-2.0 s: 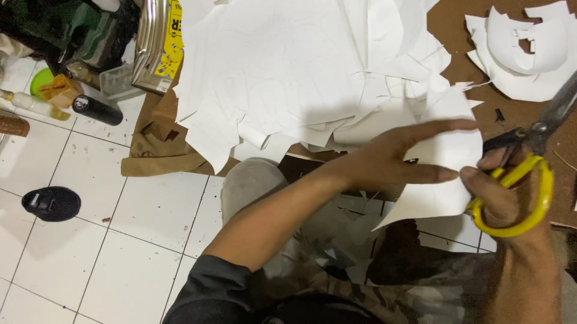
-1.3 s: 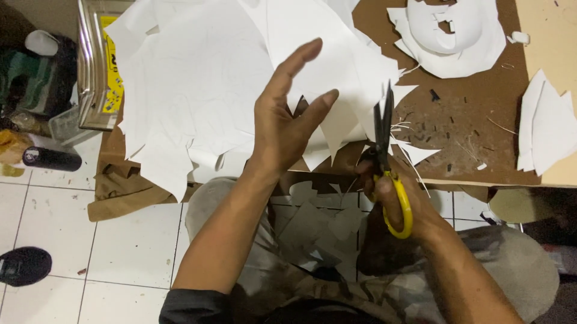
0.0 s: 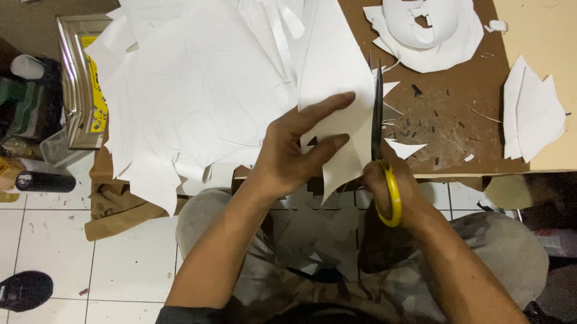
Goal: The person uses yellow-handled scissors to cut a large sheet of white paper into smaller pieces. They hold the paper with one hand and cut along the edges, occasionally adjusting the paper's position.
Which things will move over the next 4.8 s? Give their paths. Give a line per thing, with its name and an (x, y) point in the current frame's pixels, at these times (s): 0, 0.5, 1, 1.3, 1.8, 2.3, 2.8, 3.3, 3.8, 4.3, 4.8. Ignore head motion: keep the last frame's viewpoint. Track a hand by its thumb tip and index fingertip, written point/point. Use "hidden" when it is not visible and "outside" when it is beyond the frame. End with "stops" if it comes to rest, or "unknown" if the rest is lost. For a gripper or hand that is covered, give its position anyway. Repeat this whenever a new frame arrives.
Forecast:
yellow-handled scissors: (379, 155) (381, 151) (379, 151) (385, 148) (387, 144) (460, 112) (412, 131) (349, 163) (356, 163) (356, 162) (364, 157)
pointed white paper piece: (335, 99) (339, 112) (335, 122) (341, 132) (344, 137) (378, 130) (355, 112) (304, 86) (304, 84) (304, 84) (298, 76)
left hand: (341, 137)/(343, 96) (334, 133)/(339, 85) (331, 138)/(346, 94) (337, 145)/(353, 103) (338, 151)/(360, 114) (343, 139)/(357, 114) (355, 126)/(358, 95) (305, 94)/(291, 60) (331, 109)/(314, 68) (330, 110)/(313, 67) (339, 120)/(316, 66)
right hand: (362, 160)/(360, 158) (373, 157)/(368, 165) (375, 165)/(363, 153) (373, 156)/(367, 157) (372, 149)/(367, 167) (414, 124)/(422, 133) (378, 149)/(375, 156) (346, 185)/(339, 188) (347, 178)/(348, 188) (347, 177)/(358, 195) (349, 174)/(344, 167)

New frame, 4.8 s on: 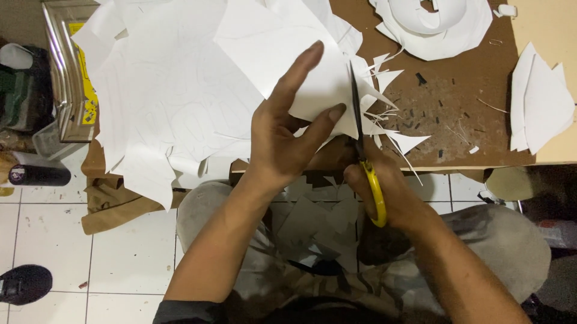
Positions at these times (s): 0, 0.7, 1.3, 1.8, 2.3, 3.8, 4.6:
pointed white paper piece: (293, 63) (300, 72) (314, 75) (316, 79) (308, 84) (308, 92) (323, 112)
left hand: (337, 110)/(311, 52) (333, 110)/(316, 52) (338, 113)/(325, 64) (337, 117)/(323, 62) (329, 120)/(320, 66) (319, 119)/(310, 59) (329, 117)/(315, 74)
right hand: (347, 167)/(342, 159) (355, 164)/(363, 179) (358, 163)/(352, 152) (361, 159)/(360, 163) (363, 165)/(366, 170) (362, 172)/(371, 182) (356, 169)/(357, 165)

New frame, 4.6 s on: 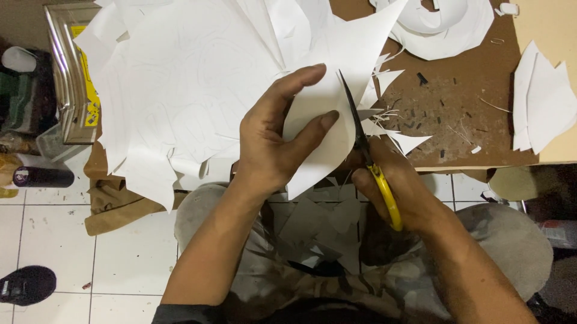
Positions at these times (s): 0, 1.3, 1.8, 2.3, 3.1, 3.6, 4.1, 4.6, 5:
yellow-handled scissors: (365, 151) (373, 135) outside outside outside (541, 121) (490, 111) (439, 113) (375, 115)
pointed white paper piece: (325, 112) (317, 129) (445, 142) (571, 109) stops
bunch of white paper scraps: hidden hidden hidden (375, 87) (369, 127) (390, 143) (354, 202) hidden hidden
left hand: (331, 118)/(316, 74) (304, 110)/(298, 70) (419, 140)/(426, 101) (432, 120)/(422, 87) (398, 205)/(422, 187) (349, 162)/(390, 132) (332, 206)/(354, 193) (347, 170)/(365, 151) (328, 114)/(328, 91)
right hand: (358, 169)/(359, 166) (364, 144)/(362, 161) outside outside outside/(525, 141) (543, 118)/(486, 136) (481, 110)/(447, 135) (412, 131)/(412, 136) (329, 149)/(348, 137)

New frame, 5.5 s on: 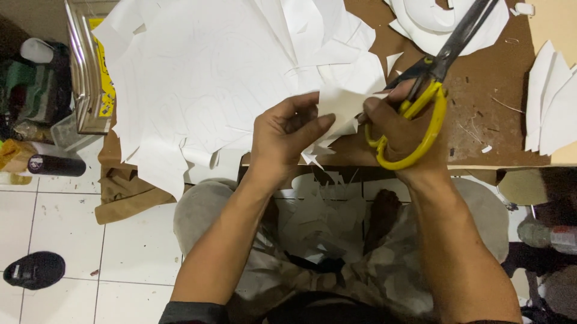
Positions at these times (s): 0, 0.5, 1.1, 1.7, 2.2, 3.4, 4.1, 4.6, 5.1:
yellow-handled scissors: (433, 79) (450, 77) (486, 102) (455, 103) (438, 98) (389, 128) (432, 110) (452, 108) (363, 163)
large white paper sheet with pencil outlines: (203, 76) (203, 76) (203, 76) (196, 81) (236, 71) (266, 65) (314, 84) (317, 94) (277, 94)
left hand: (335, 122)/(325, 93) (326, 136)/(328, 117) (223, 85)/(189, 76) (268, 136)/(256, 99) (306, 88)/(307, 96) (207, 58)/(186, 37) (356, 129)/(354, 93) (352, 119)/(298, 34) (270, 105)/(258, 35)
right hand: (367, 99)/(391, 101) (397, 86)/(406, 85) (439, 104)/(451, 113) (411, 114)/(418, 123) (397, 112)/(406, 119) (387, 124)/(371, 154) (371, 121)/(379, 116) (377, 121)/(380, 118) (363, 186)/(342, 179)

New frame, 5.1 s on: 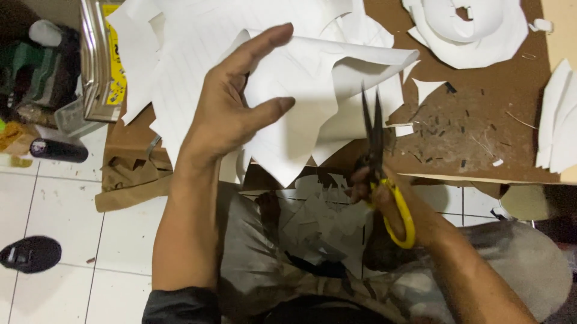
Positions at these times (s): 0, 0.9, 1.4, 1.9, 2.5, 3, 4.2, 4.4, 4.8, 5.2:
yellow-handled scissors: (378, 168) (366, 181) (367, 178) (367, 179) (361, 174) (408, 134) (378, 170) (374, 166) (376, 159) (381, 159)
large white paper sheet with pencil outlines: (302, 95) (302, 113) (313, 108) (312, 111) (344, 105) (280, 80) stops
squarish white paper piece: hidden hidden hidden hidden hidden (290, 89) (335, 31) (352, 39) (370, 53) (375, 59)
left hand: (292, 105)/(287, 34) (300, 129)/(315, 66) (317, 135)/(329, 69) (316, 134)/(326, 71) (320, 144)/(336, 76) (289, 60)/(262, 14) (328, 62)/(318, 24) (340, 73)/(329, 32) (360, 91)/(350, 37) (368, 98)/(357, 42)
right hand: (377, 191)/(354, 183) (357, 193)/(363, 202) (357, 195)/(352, 183) (358, 193)/(367, 204) (354, 188)/(350, 179) (381, 149)/(382, 156) (372, 189)/(354, 188) (366, 183)/(352, 184) (367, 173)/(369, 190) (369, 172)/(375, 193)

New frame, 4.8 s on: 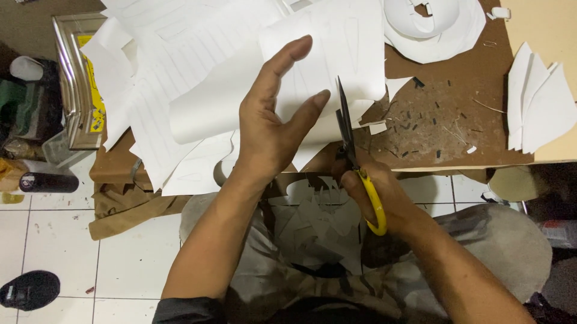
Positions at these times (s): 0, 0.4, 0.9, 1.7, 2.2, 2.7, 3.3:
yellow-handled scissors: (352, 157) (356, 157) (358, 158) (362, 157) (360, 151) (366, 126) (410, 114)
squarish white paper piece: (326, 59) (332, 63) (331, 63) (343, 93) (325, 97) (313, 96) (355, 97)
left hand: (323, 95)/(305, 46) (332, 101)/(312, 49) (333, 103)/(310, 48) (338, 113)/(321, 65) (337, 113)/(321, 63) (309, 85)/(283, 47) (358, 127)/(309, 70)
right hand: (344, 173)/(350, 188) (346, 171)/(355, 191) (349, 175)/(360, 193) (349, 171)/(337, 154) (347, 168)/(342, 157) (356, 143)/(362, 160) (368, 128)/(376, 148)

